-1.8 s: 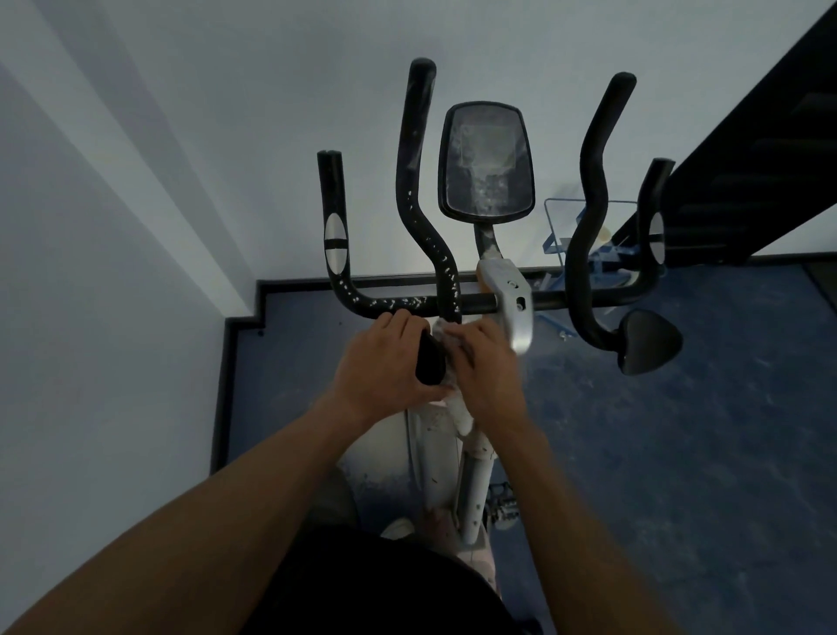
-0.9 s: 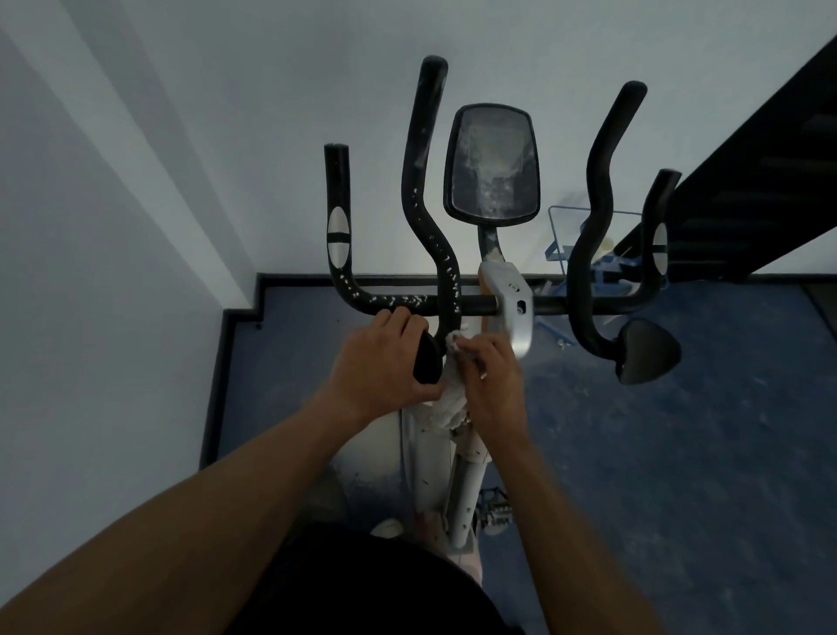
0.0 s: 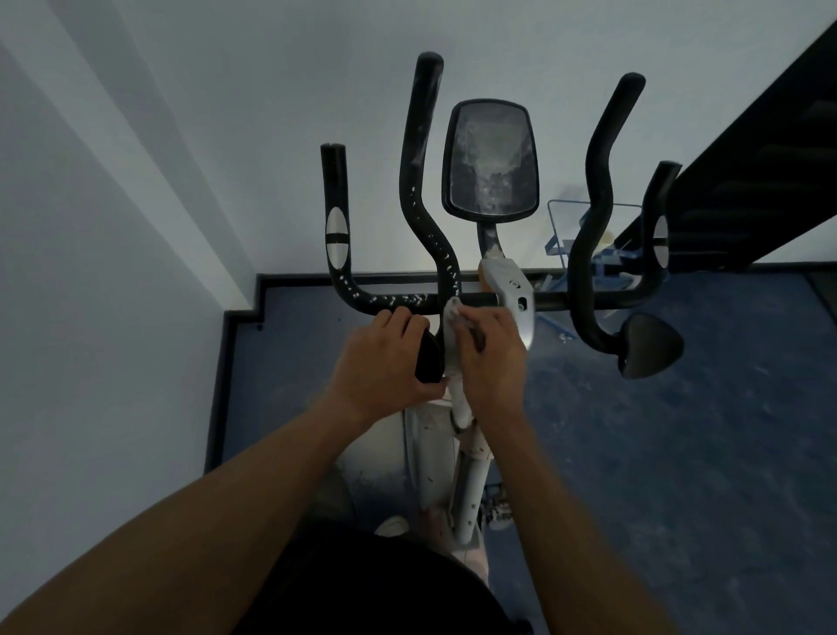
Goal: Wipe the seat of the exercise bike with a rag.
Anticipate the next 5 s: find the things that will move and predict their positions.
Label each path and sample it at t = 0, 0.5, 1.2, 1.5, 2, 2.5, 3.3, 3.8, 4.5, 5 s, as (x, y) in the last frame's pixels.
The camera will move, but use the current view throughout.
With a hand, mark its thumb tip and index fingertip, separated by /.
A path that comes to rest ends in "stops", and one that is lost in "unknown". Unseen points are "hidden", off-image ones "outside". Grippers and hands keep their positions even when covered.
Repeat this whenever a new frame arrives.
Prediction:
white cleaning rag: (454, 363) (446, 371) (459, 353) (460, 356) (455, 353) (448, 372) (450, 386) (455, 362) (461, 341) (448, 283)
right hand: (457, 319)/(460, 312) (443, 323)/(439, 309) (468, 307)/(468, 298) (471, 315)/(472, 310) (463, 296)/(463, 293) (443, 315)/(441, 307) (442, 331)/(441, 318) (455, 321)/(455, 315) (463, 278)/(461, 271) (451, 275)/(453, 269)

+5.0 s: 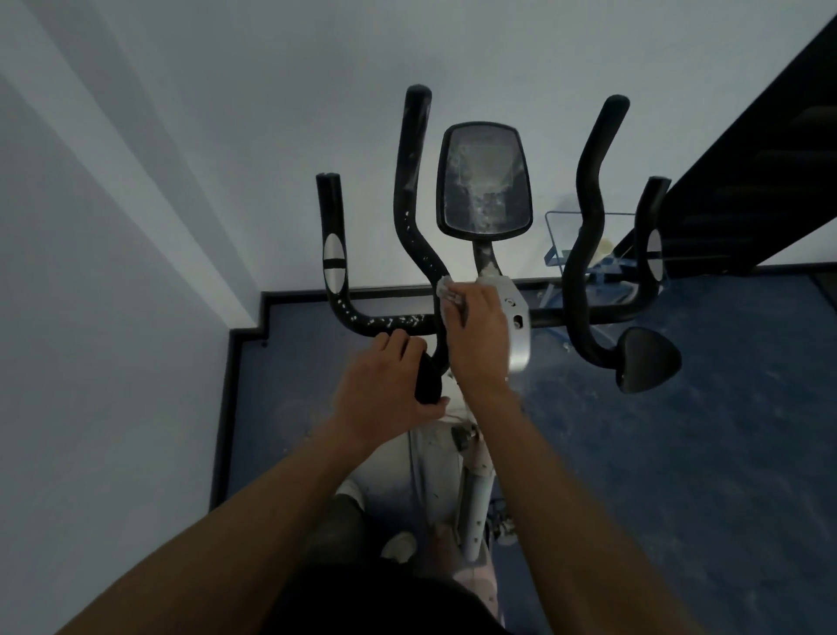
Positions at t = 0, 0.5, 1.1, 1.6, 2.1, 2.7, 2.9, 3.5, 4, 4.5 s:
white cleaning rag: (443, 304) (450, 328) (450, 337) (451, 343) (450, 338) (456, 381) (458, 356) (457, 343) (455, 325) (452, 332)
left hand: (445, 399)/(413, 359) (453, 400)/(423, 361) (452, 397)/(426, 358) (448, 394)/(426, 359) (447, 397)/(428, 359) (450, 393)/(427, 358) (450, 394)/(429, 357) (451, 395)/(427, 356) (453, 397)/(427, 357) (453, 395)/(429, 351)
right hand: (447, 296)/(449, 290) (450, 305)/(451, 297) (455, 305)/(455, 308) (450, 278)/(452, 282) (451, 280)/(451, 288) (442, 333)/(443, 323) (450, 301)/(452, 307) (435, 272)/(438, 271) (446, 253)/(444, 264) (422, 243)/(430, 278)

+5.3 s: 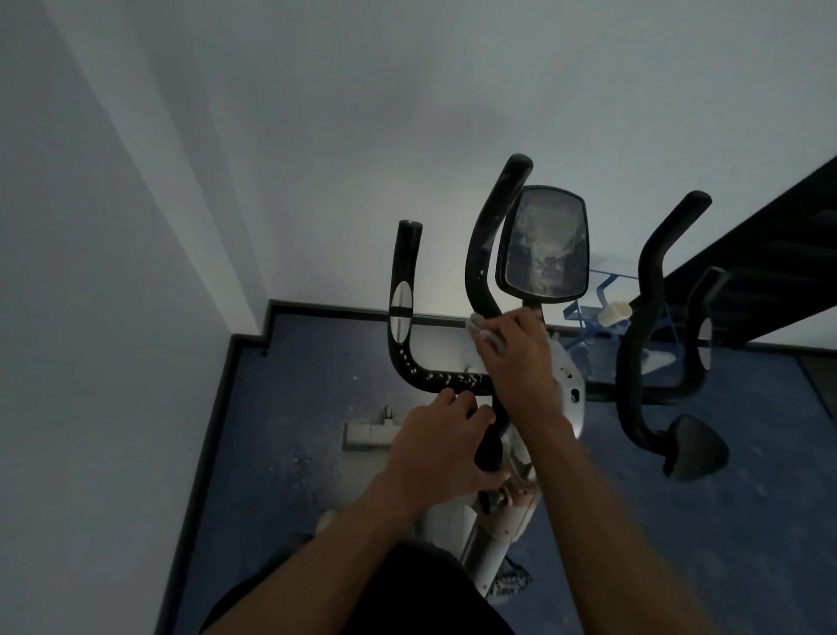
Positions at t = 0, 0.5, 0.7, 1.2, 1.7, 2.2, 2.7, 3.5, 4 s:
white cleaning rag: (487, 340) (492, 332) (510, 382) (520, 383) (513, 361) (508, 347) (501, 352) (548, 240) (488, 296)
right hand: (475, 328)/(484, 328) (488, 330)/(496, 324) (501, 300)/(503, 302) (504, 296)/(504, 304) (496, 277)/(498, 276) (494, 267)/(493, 280) (472, 287)/(475, 280) (557, 199)/(563, 179) (504, 256)/(505, 252)

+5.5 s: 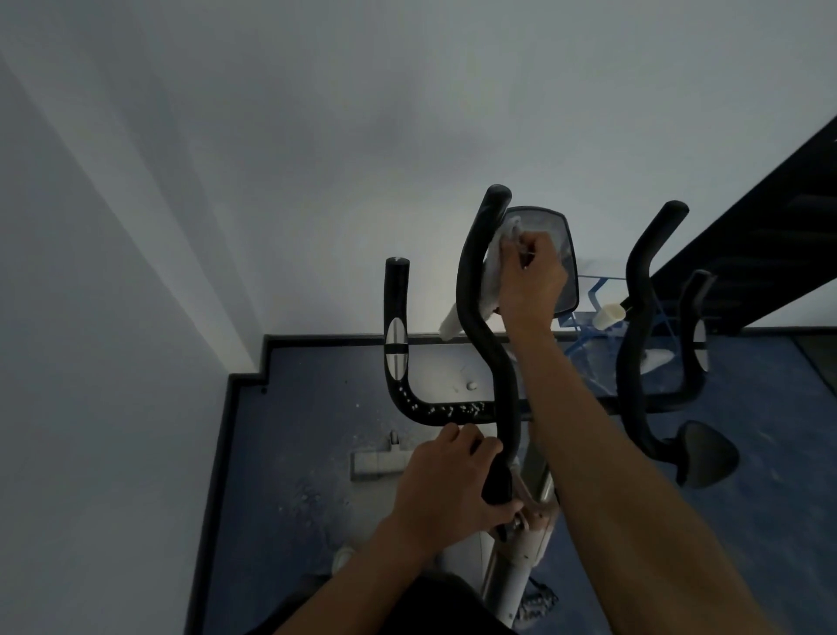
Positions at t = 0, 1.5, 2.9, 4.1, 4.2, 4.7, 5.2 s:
white cleaning rag: (487, 281) (464, 241) (489, 256) (500, 224) (496, 244) (508, 248) (458, 298)
right hand: (509, 236)/(509, 248) (462, 245)/(465, 231) (501, 236)/(497, 244) (511, 178)/(510, 173) (505, 186)/(501, 180) (524, 169)/(511, 166) (493, 252)/(484, 261)

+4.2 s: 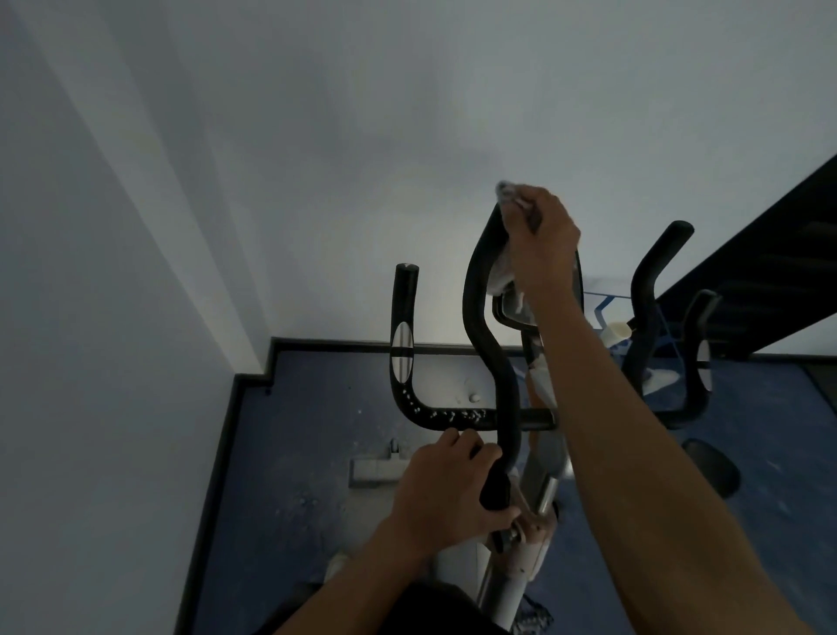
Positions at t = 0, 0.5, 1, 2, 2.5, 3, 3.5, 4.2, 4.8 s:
white cleaning rag: (504, 255) (515, 260) (464, 306) (470, 315) (522, 274) (414, 271) (319, 365) (374, 305) (380, 297)
left hand: (522, 509)/(494, 457) (519, 511)/(495, 456) (520, 509)/(495, 456) (520, 510)/(495, 458) (522, 475)/(505, 439) (429, 259)/(406, 241) (313, 295)/(314, 289) (399, 254)/(408, 253) (388, 258)/(407, 261)
right hand: (514, 201)/(510, 195) (533, 185)/(521, 181) (501, 264)/(492, 272) (498, 279)/(495, 283) (551, 225)/(547, 226) (445, 230)/(437, 228) (489, 371)/(495, 355) stops

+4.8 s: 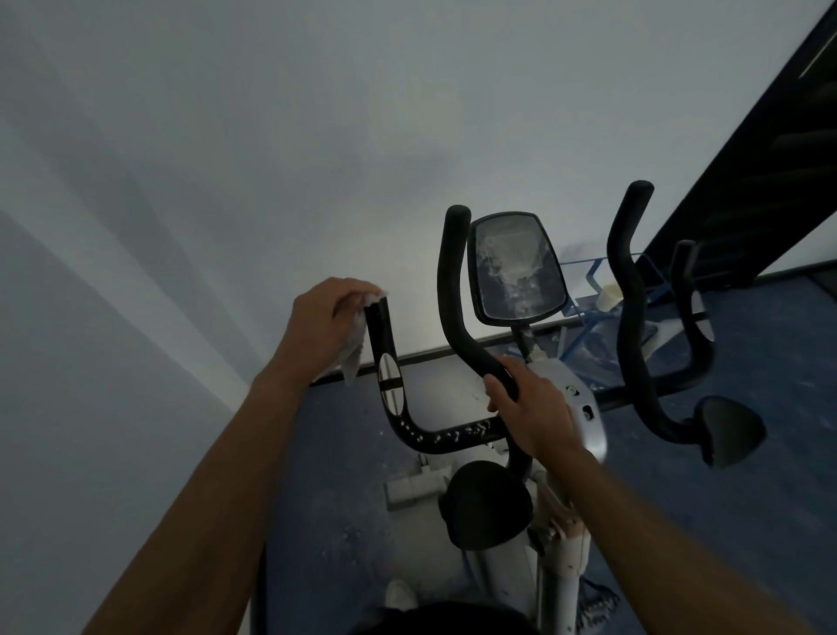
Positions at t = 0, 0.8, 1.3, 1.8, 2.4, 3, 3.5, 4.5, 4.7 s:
white cleaning rag: (353, 335) (342, 348) (359, 357) (369, 341) (379, 332) (355, 361) (381, 349) (378, 367) (373, 397)
left hand: (352, 294)/(372, 292) (353, 280)/(371, 289) (354, 304)/(359, 296) (373, 336)/(376, 329) (388, 336)/(387, 322) (405, 312)/(395, 324) (387, 348)/(391, 342) (378, 369)/(381, 357) (367, 379)/(374, 367)

